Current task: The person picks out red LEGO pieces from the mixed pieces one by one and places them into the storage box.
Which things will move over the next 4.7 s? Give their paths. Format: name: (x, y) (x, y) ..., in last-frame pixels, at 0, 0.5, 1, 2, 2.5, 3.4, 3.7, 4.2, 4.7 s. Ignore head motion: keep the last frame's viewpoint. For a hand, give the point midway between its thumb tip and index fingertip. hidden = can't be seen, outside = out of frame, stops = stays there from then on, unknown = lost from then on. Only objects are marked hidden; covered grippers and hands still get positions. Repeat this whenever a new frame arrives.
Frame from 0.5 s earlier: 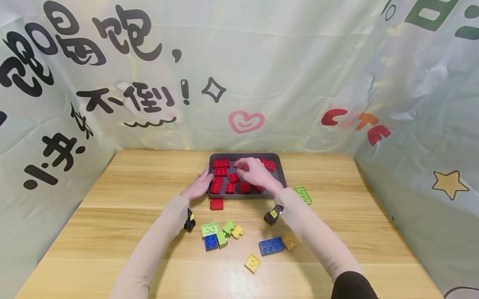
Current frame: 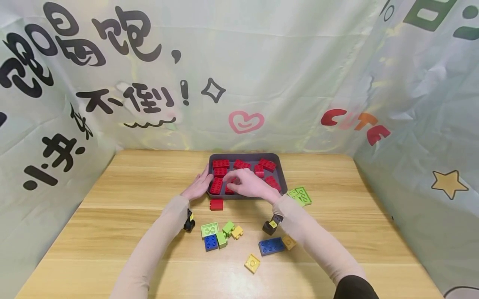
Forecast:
right hand: (229, 185) (223, 203) (221, 208) (224, 212) (225, 209) (224, 213) (224, 214) (222, 213) (222, 204)

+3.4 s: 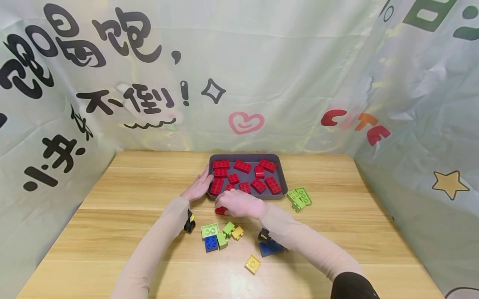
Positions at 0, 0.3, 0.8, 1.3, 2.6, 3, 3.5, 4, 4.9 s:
small red LEGO brick: (222, 211) (221, 211) (221, 211) (223, 202) (241, 172) (245, 166) (245, 168) (244, 171) (244, 173)
right hand: (224, 214) (224, 215) (223, 214) (222, 205) (240, 172) (245, 166) (246, 169) (247, 172) (247, 174)

